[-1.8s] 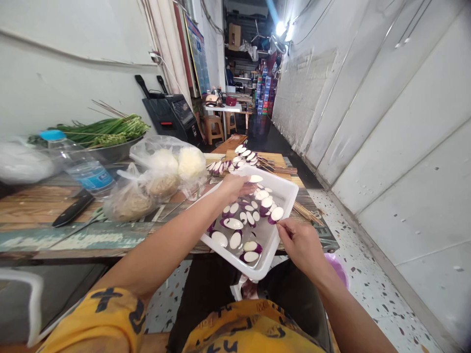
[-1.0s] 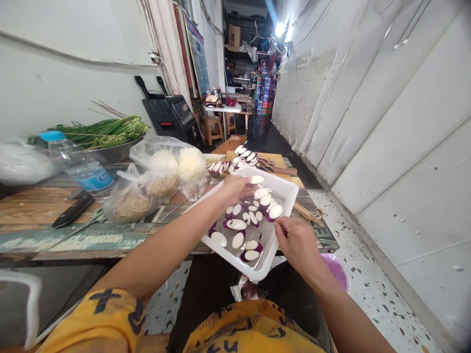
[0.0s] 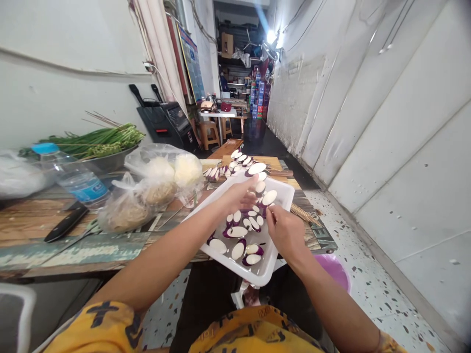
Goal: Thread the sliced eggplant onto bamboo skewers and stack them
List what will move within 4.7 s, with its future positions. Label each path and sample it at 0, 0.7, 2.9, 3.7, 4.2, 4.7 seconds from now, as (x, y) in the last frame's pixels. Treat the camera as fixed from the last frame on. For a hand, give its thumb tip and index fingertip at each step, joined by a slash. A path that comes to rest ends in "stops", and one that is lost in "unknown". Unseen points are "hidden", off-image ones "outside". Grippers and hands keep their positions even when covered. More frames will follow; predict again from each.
left hand: (260, 177)/(259, 191) (263, 189)/(263, 189) (264, 236)/(264, 233) (259, 217)/(260, 214) (253, 212)/(256, 211) (254, 210)/(253, 212)

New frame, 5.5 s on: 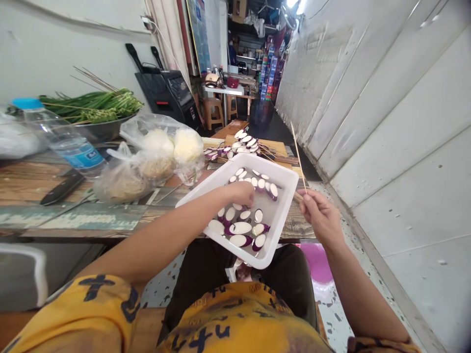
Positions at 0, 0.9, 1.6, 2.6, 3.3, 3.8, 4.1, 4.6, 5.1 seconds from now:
bamboo skewer: (299, 160) (278, 200) (276, 198) (278, 197) (280, 193) (306, 165) (307, 170) (279, 193) (281, 192)
eggplant slice: hidden (266, 175) (264, 170) (268, 173) (273, 178) (304, 186) (306, 193) (281, 208) (284, 211)
eggplant slice: hidden hidden hidden hidden hidden hidden hidden (262, 175) (264, 163)
left hand: (251, 206)/(251, 206) (268, 176)/(270, 174) (262, 170)/(263, 168) (267, 173)/(269, 173) (277, 180)/(277, 180) (279, 183)/(281, 183) (270, 197)/(272, 195) (266, 179)/(268, 176) (265, 164)/(266, 159)
right hand: (305, 198)/(299, 192) (288, 222)/(283, 209) (285, 220)/(279, 208) (286, 218)/(280, 208) (283, 202)/(278, 199) (313, 194)/(306, 193) (314, 203)/(308, 200) (292, 215)/(285, 214) (295, 220)/(288, 218)

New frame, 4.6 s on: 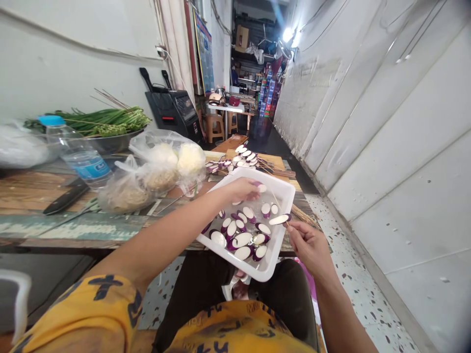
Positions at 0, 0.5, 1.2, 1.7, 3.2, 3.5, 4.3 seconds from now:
bamboo skewer: (277, 205) (278, 204) (278, 205) (279, 204) (277, 192) (297, 179) (278, 207)
eggplant slice: (279, 220) (281, 223) (281, 224) (282, 224) (278, 201) (296, 198) (283, 226)
eggplant slice: (261, 188) (263, 177) (262, 178) (262, 177) (276, 192) (292, 189) (276, 218)
left hand: (264, 191)/(266, 189) (264, 178)/(264, 173) (261, 177)/(263, 176) (263, 177)/(264, 175) (280, 192)/(278, 190) (273, 200)/(269, 202) (264, 183)/(265, 182)
right hand: (289, 227)/(283, 226) (292, 232)/(286, 230) (292, 232)/(285, 230) (292, 232)/(285, 230) (287, 208)/(280, 207) (304, 207)/(297, 205) (294, 232)/(285, 232)

